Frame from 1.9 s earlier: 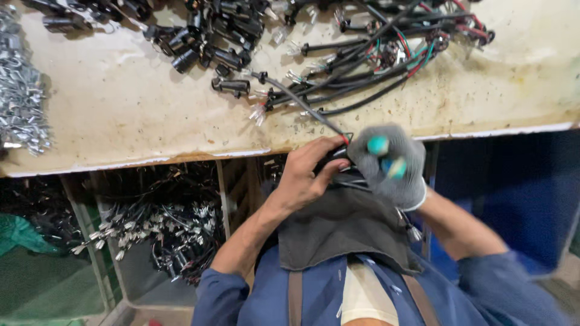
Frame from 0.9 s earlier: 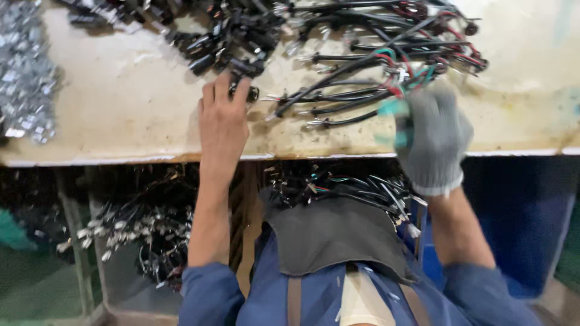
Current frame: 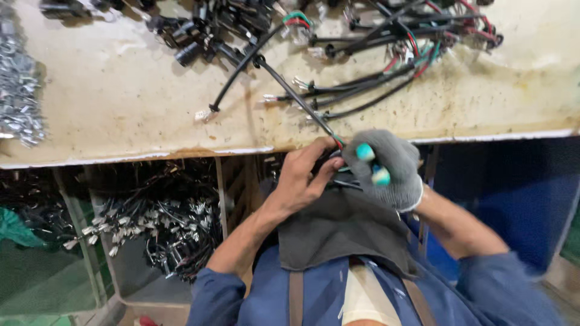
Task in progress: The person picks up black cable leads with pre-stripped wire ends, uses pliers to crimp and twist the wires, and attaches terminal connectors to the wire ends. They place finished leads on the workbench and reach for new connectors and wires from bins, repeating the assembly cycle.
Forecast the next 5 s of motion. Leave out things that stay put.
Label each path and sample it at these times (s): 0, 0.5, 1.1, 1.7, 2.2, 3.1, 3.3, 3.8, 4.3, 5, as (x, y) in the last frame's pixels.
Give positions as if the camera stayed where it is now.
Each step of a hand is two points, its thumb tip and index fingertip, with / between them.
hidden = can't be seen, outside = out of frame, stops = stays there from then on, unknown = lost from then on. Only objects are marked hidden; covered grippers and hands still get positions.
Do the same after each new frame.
green-handled pliers: (372, 165) (414, 89) (338, 107) (348, 112) (328, 176) (323, 171) (364, 132) (455, 144) outside (396, 103)
black cable lead: (297, 100) (295, 114) hidden hidden hidden hidden hidden hidden hidden hidden
black cable lead: (246, 62) (246, 62) (296, 101) (301, 123) (277, 136) (275, 123) (280, 128) (310, 133) (364, 184) hidden
black key switch barrel: (326, 158) (328, 170) hidden hidden hidden hidden hidden hidden hidden hidden
black key switch barrel: hidden hidden (216, 47) (318, 140) (303, 147) (293, 150) (303, 141) (319, 153) (319, 168) hidden
left hand: (340, 161)/(341, 145) (343, 178)/(329, 125) (226, 87)/(237, 57) (320, 152)/(321, 131) (317, 140)/(327, 133) (308, 144)/(312, 127) (312, 144)/(313, 130) (336, 156)/(335, 137) (318, 179)/(314, 159) outside
right hand: (361, 156)/(365, 154) (372, 119)/(378, 123) (351, 97)/(352, 84) (359, 111)/(368, 94) (329, 166)/(332, 149) (324, 171)/(325, 155) (339, 156)/(342, 146) (396, 144)/(403, 130) outside (399, 103)/(409, 101)

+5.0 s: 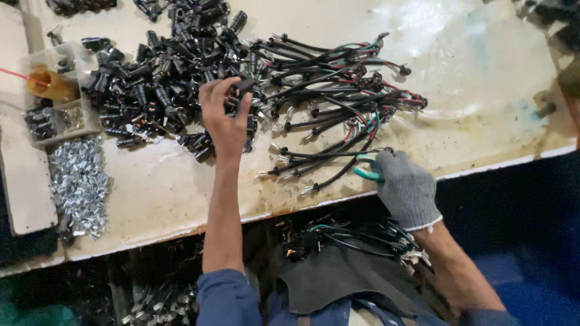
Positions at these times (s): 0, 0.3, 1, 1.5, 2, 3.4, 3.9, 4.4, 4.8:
green-handled pliers: (370, 168) (368, 159) (361, 229) (416, 191) (393, 199) (373, 57) (366, 173) (391, 164) (367, 178)
black cable lead: (333, 155) (330, 156) (326, 161) (292, 182) (288, 199) (362, 243) hidden hidden hidden
black key switch barrel: (243, 87) (296, 165) (325, 203) (329, 211) (331, 215) (320, 234) hidden hidden hidden
black key switch barrel: hidden hidden hidden hidden hidden hidden (235, 107) (321, 191) (320, 196)
left hand: (251, 98)/(239, 81) (285, 170)/(297, 154) (324, 206)/(332, 196) (331, 213)/(334, 201) (332, 214)/(338, 203) (322, 231)/(313, 224) (248, 106)/(231, 94) (308, 190)/(328, 182) (327, 207)/(326, 187)
right hand: (372, 168)/(379, 166) (378, 165)/(380, 153) (345, 213)/(338, 203) (365, 187)/(365, 176) (362, 195)/(369, 197) (383, 54)/(382, 56) (376, 180)/(371, 161) (387, 171)/(395, 157) (375, 178)/(375, 166)

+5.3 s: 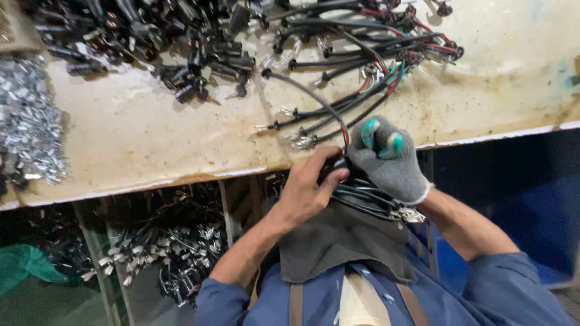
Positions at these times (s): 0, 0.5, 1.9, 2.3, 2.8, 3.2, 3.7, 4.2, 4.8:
green-handled pliers: (381, 141) (384, 148) (370, 112) (371, 126) (364, 135) (410, 119) (383, 116) (350, 174) (445, 149)
black cable lead: hidden hidden (333, 64) (328, 69) (340, 71) (341, 94) (333, 97) (293, 170) (309, 156)
black key switch barrel: hidden hidden hidden (251, 107) (330, 159) (315, 164) (319, 168) (321, 177) (330, 184)
left hand: (343, 171)/(340, 152) (343, 174)/(341, 154) (253, 3)/outside (272, 109)/(257, 97) (337, 171)/(340, 151) (322, 169)/(325, 158) (322, 174)/(328, 165) (337, 174)/(339, 153) (347, 190)/(344, 163)
right hand: (353, 155)/(354, 147) (353, 159)/(354, 154) (373, 112)/(378, 104) (369, 133)/(380, 116) (371, 132)/(372, 110) (410, 120)/(418, 103) (386, 113)/(398, 101) (347, 172)/(341, 152) (391, 162)/(399, 162)

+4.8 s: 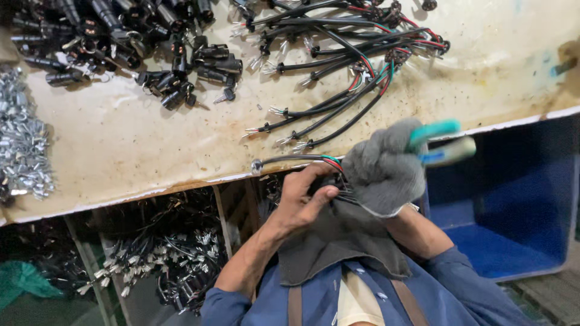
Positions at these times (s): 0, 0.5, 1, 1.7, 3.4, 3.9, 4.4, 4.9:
green-handled pliers: (435, 145) outside (362, 133) (393, 200) (415, 113) (398, 132) (378, 125) (356, 190)
black cable lead: (301, 158) (348, 191) hidden hidden hidden hidden hidden hidden
black cable lead: hidden hidden (363, 54) (333, 110) hidden hidden hidden hidden
black cable lead: hidden hidden hidden hidden (353, 106) (350, 102) (332, 105) (272, 153)
black key switch barrel: (323, 184) (299, 187) hidden hidden hidden hidden hidden hidden
black key switch barrel: hidden hidden hidden hidden hidden (241, 57) (314, 168) (313, 177)
left hand: (340, 189)/(336, 163) (313, 207)/(310, 180) unknown
right hand: (382, 160)/(390, 160) outside (369, 129)/(372, 123) (343, 190)/(348, 182) (403, 115)/(405, 101) (400, 125)/(405, 119) (390, 126)/(395, 117) (336, 183)/(336, 174)

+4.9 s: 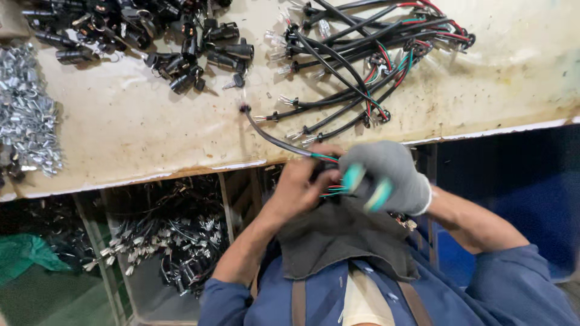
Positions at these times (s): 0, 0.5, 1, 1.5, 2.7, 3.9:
green-handled pliers: (365, 186) (347, 190) (437, 143) (378, 115) (376, 172) (357, 134)
black cable lead: (281, 143) (275, 139) (281, 142) (356, 216) hidden hidden
black cable lead: (333, 72) (333, 72) (333, 72) (340, 73) (326, 90) (364, 193)
black key switch barrel: hidden hidden hidden hidden (331, 161) (321, 181)
left hand: (337, 173)/(339, 151) (328, 178)/(333, 159) (331, 184)/(334, 164) (290, 184)/(299, 160) (341, 171)/(340, 147) (323, 199)/(328, 175)
right hand: (344, 177)/(345, 168) (341, 202)/(335, 175) (393, 159)/(394, 153) (375, 114)/(387, 104) (350, 157)/(349, 151) (362, 132)/(369, 117)

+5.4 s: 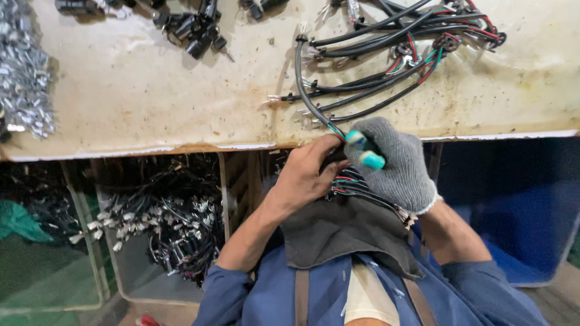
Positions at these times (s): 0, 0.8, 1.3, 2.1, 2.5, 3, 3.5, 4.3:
green-handled pliers: (364, 150) (426, 78) (413, 21) (428, 127) (438, 95) (392, 99) (401, 109) (495, 162)
black cable lead: (304, 95) (299, 93) (365, 181) hidden hidden hidden hidden hidden
bunch of black cable leads: hidden (385, 42) (373, 32) (383, 68) (399, 55) (396, 50) (390, 54) (350, 89)
black key switch barrel: (333, 156) (325, 163) (320, 173) hidden hidden hidden hidden hidden
black key switch barrel: hidden hidden hidden (270, 17) (307, 133) (336, 152) (355, 160) (337, 157)
left hand: (343, 164)/(343, 140) (346, 177)/(342, 130) (324, 179)/(322, 158) (288, 19)/(276, 3) (308, 122)/(316, 126) (343, 161)/(341, 140) (361, 166)/(366, 149) (349, 159)/(352, 146)
right hand: (357, 143)/(365, 133) (371, 92)/(380, 85) (413, 23)/outside (424, 104)/(440, 84) (447, 76)/(451, 62) (391, 102)/(409, 98) (403, 114)/(418, 104) (420, 153)/(415, 155)

